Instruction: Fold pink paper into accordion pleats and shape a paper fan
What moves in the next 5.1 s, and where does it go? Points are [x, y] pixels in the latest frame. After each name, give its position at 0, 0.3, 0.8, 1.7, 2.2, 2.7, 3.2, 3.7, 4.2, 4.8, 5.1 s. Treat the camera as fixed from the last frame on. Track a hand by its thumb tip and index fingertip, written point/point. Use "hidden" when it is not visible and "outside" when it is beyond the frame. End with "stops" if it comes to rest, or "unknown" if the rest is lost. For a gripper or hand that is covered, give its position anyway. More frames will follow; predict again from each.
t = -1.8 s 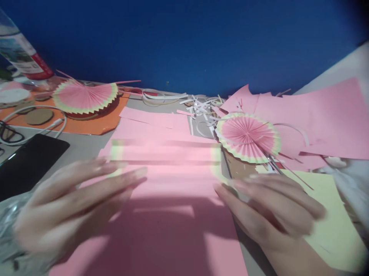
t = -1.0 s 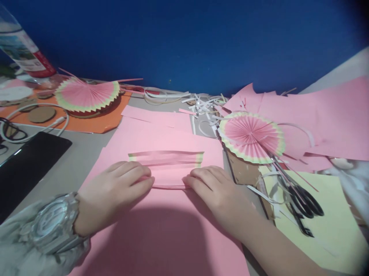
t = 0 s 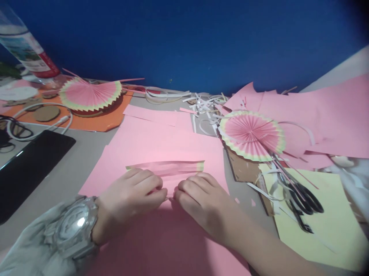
pleated pink paper with yellow edges: [166, 178] [166, 176] [165, 177] [171, 162] [172, 162] [171, 163] [170, 163] [169, 162] [169, 166] stops
left hand: [161, 190]/[160, 196] [163, 191]/[160, 193] [156, 188]/[161, 192] [139, 176]/[148, 170] [142, 177]/[144, 170] [142, 175]/[142, 169] [139, 174]/[139, 175] [139, 173]/[137, 173] [147, 179]/[152, 180] [157, 181]/[152, 186] [155, 181]/[147, 182]
right hand: [181, 197]/[178, 200] [185, 193]/[182, 195] [182, 197]/[180, 201] [202, 177]/[201, 176] [204, 178]/[200, 176] [201, 178]/[200, 176] [201, 178]/[203, 178] [198, 176]/[203, 179] [189, 184]/[190, 181] [180, 187]/[185, 188] [186, 183]/[191, 187]

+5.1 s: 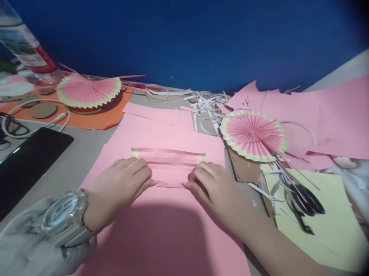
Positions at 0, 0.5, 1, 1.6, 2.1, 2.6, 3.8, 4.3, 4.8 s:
pleated pink paper with yellow edges: [169, 168] [169, 166] [170, 166] [172, 175] [166, 216] [169, 202] [176, 195] [175, 193] [173, 195]
left hand: [155, 180]/[146, 182] [153, 176]/[148, 177] [152, 172]/[152, 172] [151, 182]/[155, 174] [151, 192]/[146, 201] [157, 194]/[156, 191] [179, 180]/[166, 190] [171, 178]/[170, 182] [171, 181]/[168, 183]
right hand: [187, 183]/[192, 187] [188, 179]/[193, 184] [191, 188]/[186, 184] [201, 183]/[197, 184] [190, 202]/[188, 199] [191, 182]/[194, 191] [186, 173]/[189, 179] [195, 175]/[192, 177] [191, 174]/[195, 178]

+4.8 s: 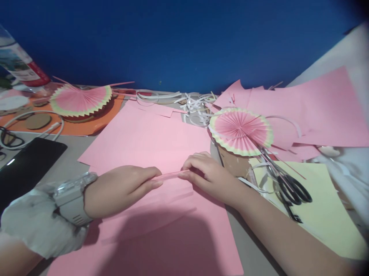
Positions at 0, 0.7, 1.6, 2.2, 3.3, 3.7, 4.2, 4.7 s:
pleated pink paper with yellow edges: [164, 194] [163, 198] [166, 183] [166, 183] [167, 189] [167, 178] stops
left hand: [161, 181]/[160, 184] [164, 185]/[150, 194] [158, 180]/[146, 184] [158, 174]/[140, 184] [162, 179]/[148, 190] [156, 177]/[146, 177] [154, 170]/[141, 177] [153, 170]/[140, 179]
right hand: [180, 173]/[185, 176] [176, 183]/[179, 185] [187, 161]/[190, 171] [187, 161]/[190, 169] [184, 168]/[184, 174] [192, 156]/[193, 165] stops

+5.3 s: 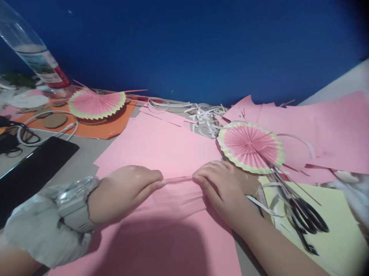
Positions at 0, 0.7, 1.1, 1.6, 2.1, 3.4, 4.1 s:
pleated pink paper with yellow edges: [174, 195] [175, 211] [173, 202] [172, 202] [172, 203] [165, 214] [166, 204]
left hand: [165, 182]/[155, 192] [174, 197]/[162, 201] [167, 194]/[151, 194] [168, 193]/[150, 196] [165, 190]/[150, 199] [164, 196]/[142, 203] [152, 190]/[142, 197]
right hand: [196, 174]/[194, 182] [181, 196]/[183, 199] [189, 184]/[190, 192] [189, 185]/[189, 192] [188, 186]/[189, 192] [185, 190]/[196, 200] [194, 182]/[206, 195]

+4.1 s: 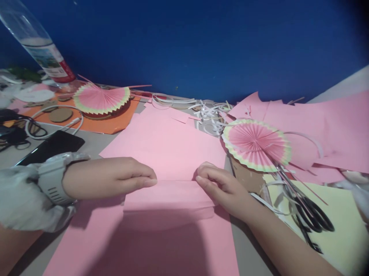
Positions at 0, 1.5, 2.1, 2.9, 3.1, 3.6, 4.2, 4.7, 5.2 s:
pleated pink paper with yellow edges: [171, 198] [176, 181] [177, 180] [177, 199] [177, 198] [177, 202] [177, 189] [174, 186] [175, 190]
left hand: [157, 184]/[146, 191] [158, 158]/[147, 168] [158, 156]/[143, 168] [180, 190]/[173, 191] [178, 182]/[172, 190] [181, 190]/[174, 194] [160, 166]/[152, 173] [156, 163]/[149, 170] [168, 178]/[164, 176]
right hand: [198, 178]/[210, 191] [204, 166]/[210, 179] [203, 165]/[210, 179] [185, 188]/[189, 194] [185, 187]/[191, 194] [184, 192]/[187, 195] [197, 174]/[202, 183] [196, 174]/[199, 182] [194, 176]/[195, 180]

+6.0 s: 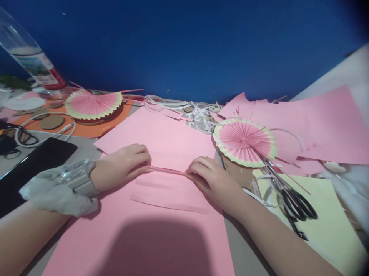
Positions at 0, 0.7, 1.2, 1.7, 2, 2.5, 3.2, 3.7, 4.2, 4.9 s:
pleated pink paper with yellow edges: [170, 186] [170, 184] [169, 186] [171, 188] [171, 189] [170, 195] [171, 170] [177, 163] [176, 163] [169, 167]
left hand: [153, 169]/[149, 169] [141, 168]/[141, 172] [125, 181]/[143, 172] [145, 175]/[143, 176] [149, 180]/[148, 175] [152, 191]/[147, 190] [135, 179]/[134, 179] [133, 175]/[139, 168] [133, 173]/[136, 167] [136, 177]/[140, 174]
right hand: [190, 174]/[188, 178] [204, 179]/[198, 182] [216, 191]/[198, 177] [201, 177]/[204, 180] [201, 178]/[203, 180] [204, 189]/[197, 179] [219, 181]/[208, 181] [222, 180]/[216, 185] [218, 179]/[213, 186] [211, 177]/[204, 176]

